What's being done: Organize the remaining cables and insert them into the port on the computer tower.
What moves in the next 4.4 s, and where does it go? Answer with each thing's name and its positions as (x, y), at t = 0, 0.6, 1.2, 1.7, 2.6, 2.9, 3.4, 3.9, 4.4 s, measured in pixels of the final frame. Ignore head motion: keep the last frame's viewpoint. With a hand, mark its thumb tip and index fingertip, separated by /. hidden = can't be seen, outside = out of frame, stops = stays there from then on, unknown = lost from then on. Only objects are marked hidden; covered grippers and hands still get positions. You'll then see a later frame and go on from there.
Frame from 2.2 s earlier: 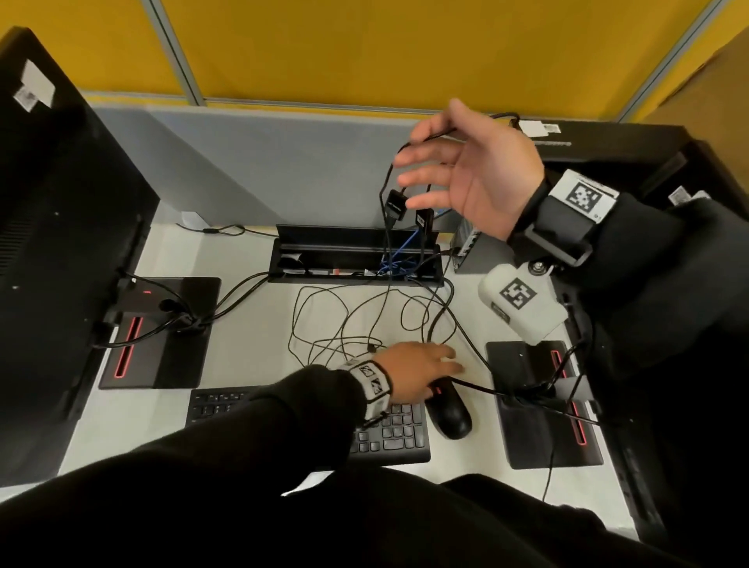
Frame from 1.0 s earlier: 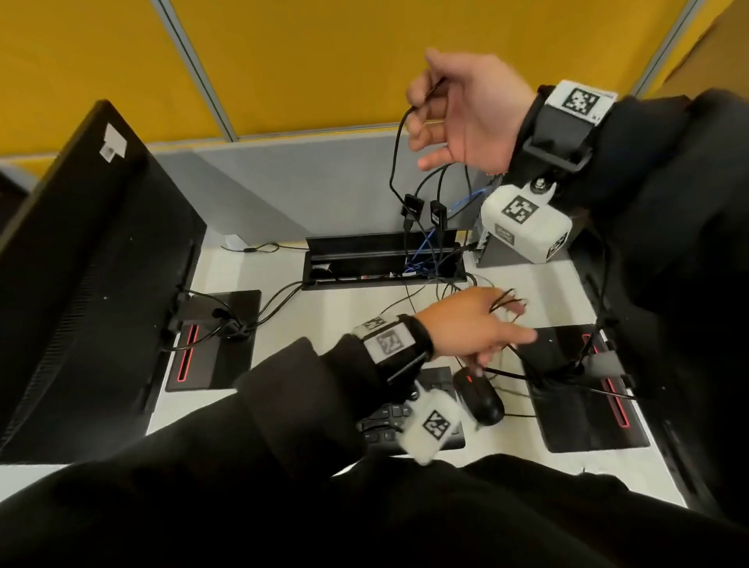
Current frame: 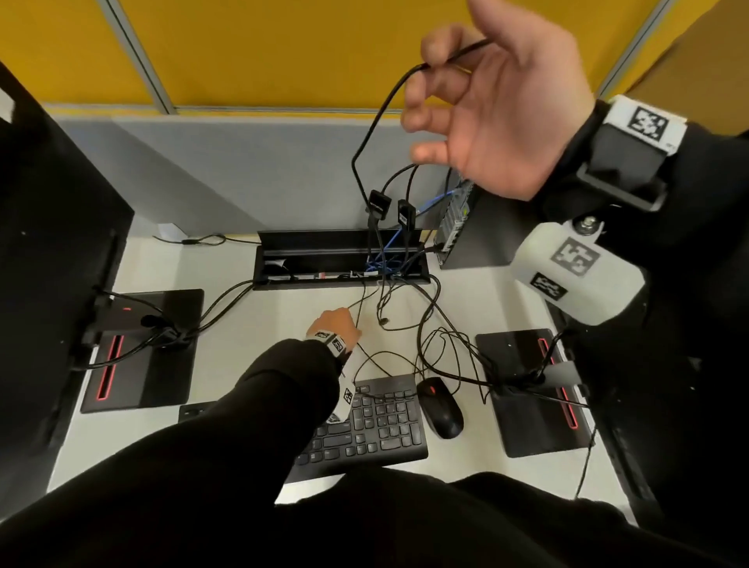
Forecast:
black keyboard USB cable: (407, 75) (384, 101) (303, 74) (259, 177) (320, 327) (330, 308) (331, 264) (291, 219) (307, 294)
black mouse USB cable: (392, 354) (375, 357) (432, 337) (360, 342) stops
left hand: (360, 329)/(347, 331) (320, 351)/(316, 350) (442, 373)/(450, 364) (335, 315)/(312, 258) (303, 368)/(317, 323) (303, 317)/(292, 303) (329, 291)/(329, 254) (272, 219)/(277, 242) (296, 318)/(296, 313)
right hand: (464, 17)/(434, 74) (436, 30)/(411, 92) (350, 15)/(330, 74) (278, 124)/(276, 172) (321, 340)/(325, 362) (334, 295)/(327, 325) (311, 242)/(313, 278) (313, 234)/(311, 254) (340, 205)/(318, 210)

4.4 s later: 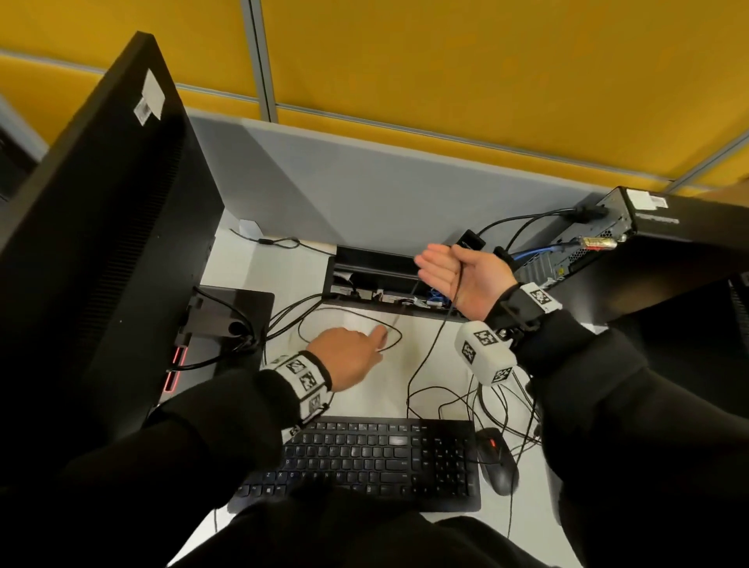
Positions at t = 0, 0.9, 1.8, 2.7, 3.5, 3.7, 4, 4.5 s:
black keyboard USB cable: (398, 330) (401, 301) (414, 318) (399, 310) (425, 318) (428, 342) (409, 322) (424, 340)
left hand: (380, 351)/(376, 343) (391, 273)/(388, 296) (408, 294)/(393, 292) (385, 306)/(378, 313) (394, 357)/(393, 350) (419, 347)/(419, 351) (399, 306)/(388, 329) (414, 367)/(402, 374)
right hand: (451, 250)/(427, 250) (413, 283)/(388, 289) (411, 299)/(396, 313) (416, 292)/(400, 305) (430, 280)/(407, 276) (415, 312)/(401, 301) (419, 311)/(391, 306) (415, 309)/(402, 297)

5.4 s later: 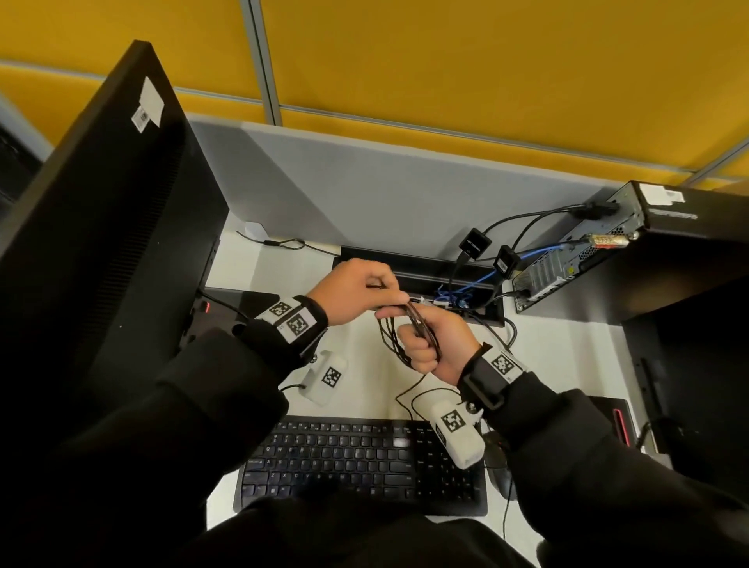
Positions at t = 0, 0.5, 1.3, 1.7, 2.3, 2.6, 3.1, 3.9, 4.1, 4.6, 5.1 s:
black keyboard USB cable: (415, 328) (426, 303) (408, 280) (401, 274) (401, 290) (405, 294) (392, 290) (418, 288) (428, 285) (514, 260) (505, 321)
left hand: (407, 297)/(398, 300) (396, 266)/(389, 276) (405, 292)/(395, 286) (404, 277)/(403, 273) (380, 286)/(377, 284) (380, 291)/(380, 291) (388, 299)/(378, 302) (434, 236)/(444, 233) (455, 229)/(466, 232) (523, 233)/(524, 237) (535, 241)/(535, 239)
right hand: (408, 308)/(380, 316) (428, 276)/(416, 295) (408, 248)/(427, 272) (401, 260)/(417, 279) (410, 297)/(406, 298) (422, 298)/(413, 295) (397, 292)/(396, 293) (409, 303)/(414, 304) (418, 298)/(421, 291) (564, 225)/(560, 216) (632, 206)/(648, 186)

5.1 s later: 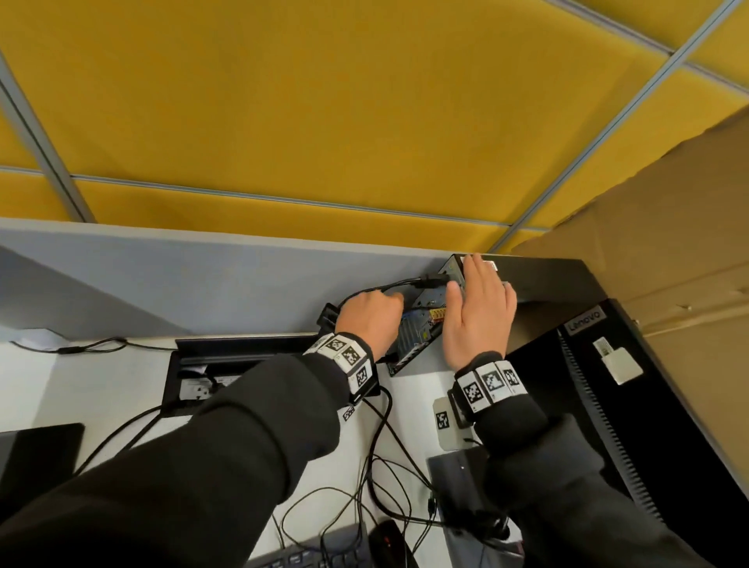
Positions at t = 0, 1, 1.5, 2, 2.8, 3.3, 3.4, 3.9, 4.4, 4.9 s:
black keyboard USB cable: (370, 404) (367, 464) (366, 460) (365, 467) stops
left hand: (387, 313)/(388, 310) (402, 301)/(409, 297) (401, 310)/(407, 301) (416, 309)/(423, 301) (396, 305)/(405, 297) (397, 311)/(419, 311) (397, 312)/(420, 310) (401, 308)/(423, 285) (399, 302)/(415, 295) (403, 300)/(414, 294)

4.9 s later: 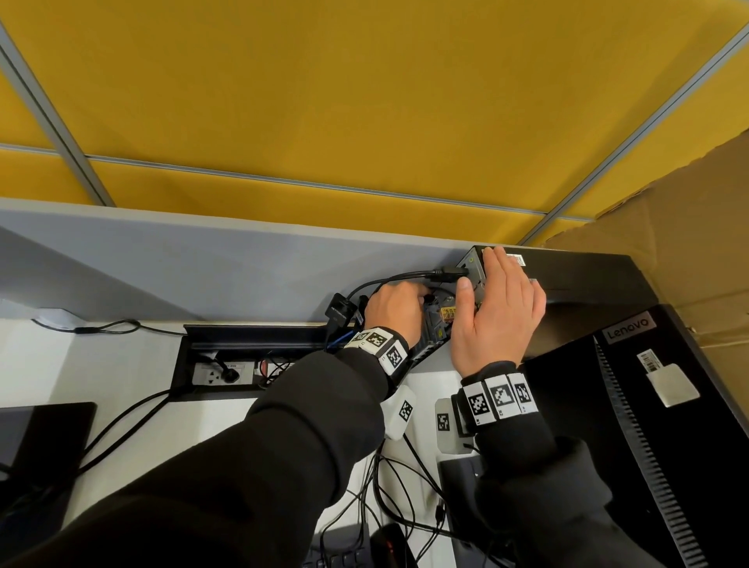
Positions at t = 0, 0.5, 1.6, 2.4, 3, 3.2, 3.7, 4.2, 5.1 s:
black keyboard USB cable: (365, 468) (363, 475) (280, 451) stops
black mouse USB cable: (394, 483) (394, 483) (436, 517) (327, 425) (284, 420) (278, 393) (296, 391) (305, 461) (303, 463)
black mouse with red wheel: (391, 547) (391, 547) (391, 547) (359, 489) (338, 502) (332, 497) (333, 490) stops
left hand: (418, 294)/(430, 287) (407, 318)/(426, 291) outside/(398, 522) (233, 482)/(250, 493) (225, 448)/(246, 454) (246, 466)/(230, 444) (340, 545)/(318, 466) (285, 531)/(300, 562) (255, 523)/(273, 432)
right hand: (471, 278)/(492, 252) (471, 285)/(490, 254) (427, 462)/(425, 479) (406, 392)/(413, 397) (325, 428)/(351, 472) (334, 400)/(345, 446) (302, 395)/(297, 430) (265, 443)/(228, 465) (323, 463)/(346, 502)

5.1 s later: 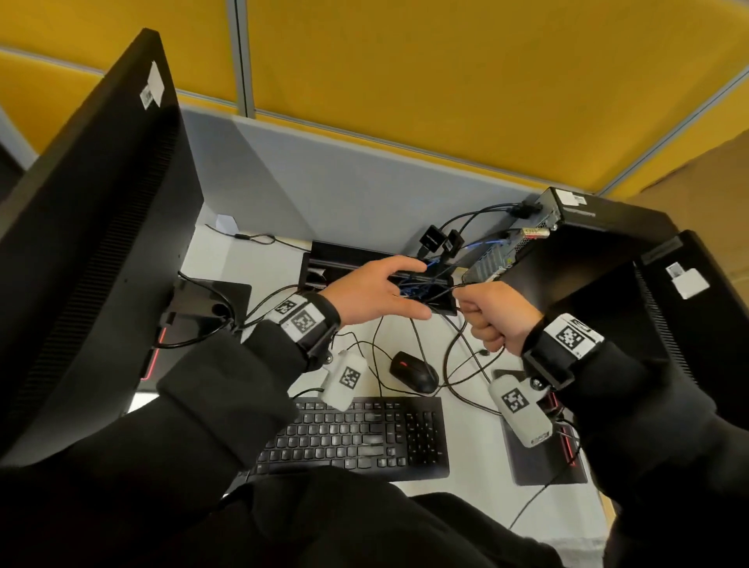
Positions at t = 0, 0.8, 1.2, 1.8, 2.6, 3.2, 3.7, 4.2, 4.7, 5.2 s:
black mouse USB cable: (439, 296) (409, 317) (462, 303) (473, 354) (447, 321) (437, 338) (441, 316) (435, 307) (443, 310) (427, 296)
left hand: (424, 308)/(427, 269) (338, 297)/(335, 313) (416, 260)/(427, 269) (429, 361)/(422, 383) (454, 334)/(451, 328) (385, 316)/(386, 317) (431, 280)/(438, 286) (419, 312)/(426, 294) (428, 347)/(458, 316) (412, 299)/(412, 305)
right hand: (455, 293)/(478, 304) (496, 290)/(504, 302) (451, 311)/(456, 319) (479, 295)/(477, 321) (460, 303)/(489, 327) (473, 299)/(480, 308) (431, 300)/(418, 313) (430, 300)/(442, 315) (425, 329)/(460, 328) (443, 295)/(447, 303)

